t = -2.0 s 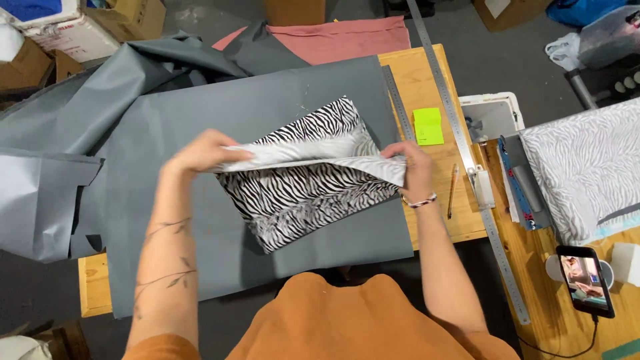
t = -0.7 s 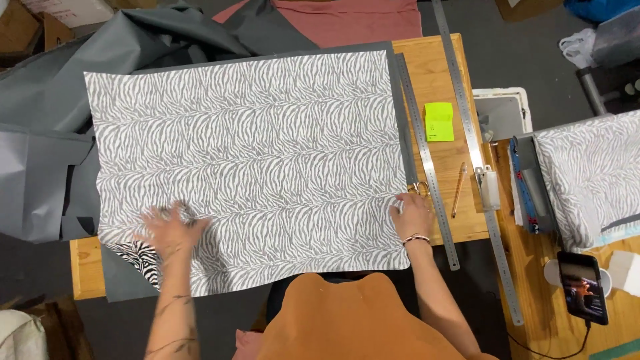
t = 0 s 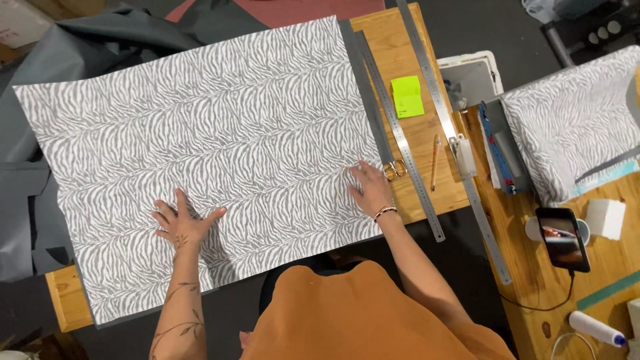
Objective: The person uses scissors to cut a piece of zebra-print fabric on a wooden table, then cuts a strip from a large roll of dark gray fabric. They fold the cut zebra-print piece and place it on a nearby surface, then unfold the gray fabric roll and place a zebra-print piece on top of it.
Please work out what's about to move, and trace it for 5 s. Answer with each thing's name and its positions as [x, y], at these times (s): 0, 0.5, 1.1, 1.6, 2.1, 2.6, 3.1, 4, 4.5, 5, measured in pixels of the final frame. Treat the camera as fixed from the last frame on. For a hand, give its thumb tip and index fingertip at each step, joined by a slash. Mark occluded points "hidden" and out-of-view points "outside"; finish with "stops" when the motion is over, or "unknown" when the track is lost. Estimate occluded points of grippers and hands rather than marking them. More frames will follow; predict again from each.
zebra-print fabric piece: [215, 165] [216, 166] [216, 166] [216, 166] [225, 170] [211, 183] [206, 186] [201, 179] [200, 183] [197, 182]
metal scissors: [392, 168] [395, 166] [409, 159] stops
large dark gray fabric: [70, 58] [70, 58] [70, 58] [70, 58] [11, 229] [30, 218] [51, 218] stops
left hand: [225, 208]/[177, 190] [256, 214]/[207, 192] [255, 215]/[208, 192] [249, 217]/[205, 198] [169, 274]/[127, 278] [158, 289]/[115, 292] [155, 295]/[111, 300] [160, 289]/[116, 295] [157, 289]/[113, 294] [150, 286]/[108, 294]
right hand: [352, 189]/[352, 169] [390, 175]/[400, 166] [412, 180]/[417, 178] [403, 180]/[412, 174] [337, 210]/[350, 185] [329, 217]/[348, 196] [330, 218]/[351, 197] [337, 216]/[352, 196] [341, 219]/[353, 200] [345, 221]/[356, 201]

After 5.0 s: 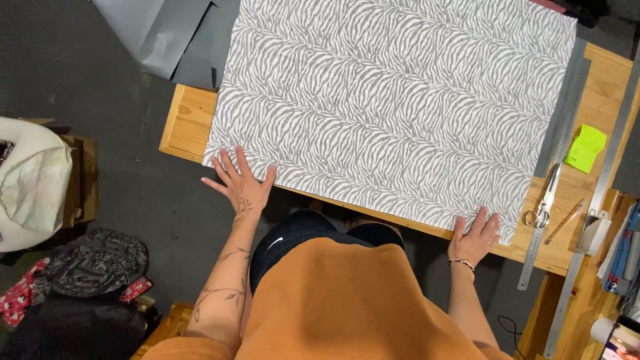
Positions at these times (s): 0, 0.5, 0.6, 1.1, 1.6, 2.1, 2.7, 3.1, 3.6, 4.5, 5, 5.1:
zebra-print fabric piece: [385, 100] [386, 101] [386, 101] [386, 101] [383, 89] [407, 94] [396, 96] [395, 88] [411, 84] [433, 139] [386, 78] [381, 79]
left hand: [274, 164]/[238, 146] [285, 115]/[256, 87] [282, 112]/[250, 86] [277, 132]/[247, 98] [267, 142]/[244, 114] [276, 142]/[254, 115] [273, 141]/[246, 116] [285, 139]/[273, 119] [387, 189]/[402, 177] [438, 90]/[445, 82] outside [332, 21]/[298, 10]
right hand: [459, 219]/[484, 209] [457, 218]/[482, 208] [457, 218]/[482, 208] [456, 218]/[482, 208] [457, 215]/[478, 205] [443, 209]/[469, 198] [464, 202]/[504, 210] [456, 198]/[488, 198] [435, 155]/[436, 134] [570, 142]/[581, 135] [383, 168]/[425, 141] [356, 187]/[386, 145]

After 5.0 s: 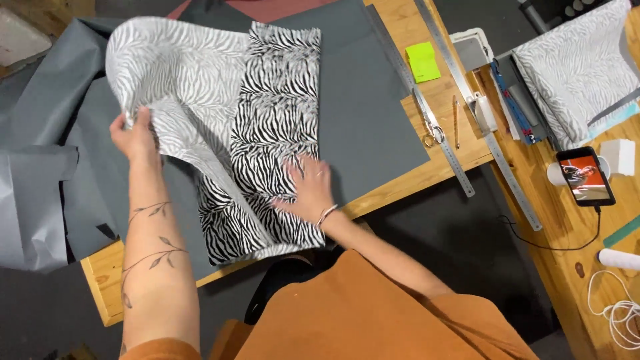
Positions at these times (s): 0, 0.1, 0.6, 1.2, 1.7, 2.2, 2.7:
zebra-print fabric piece: [230, 135] [227, 138] [219, 144] [249, 143] [249, 134] [242, 136] [249, 140]
left hand: [147, 108]/[124, 114] [158, 127]/[130, 138] [125, 175]/[130, 176] [92, 176]/[92, 177] [126, 171]/[106, 166] [186, 189]/[160, 173] [233, 195]/[197, 176]
right hand: [275, 203]/[287, 159] [272, 230]/[263, 184] [295, 187]/[292, 181] [425, 152]/[412, 146] [388, 159]/[396, 162] [405, 165]/[427, 163] [410, 161]/[431, 156]

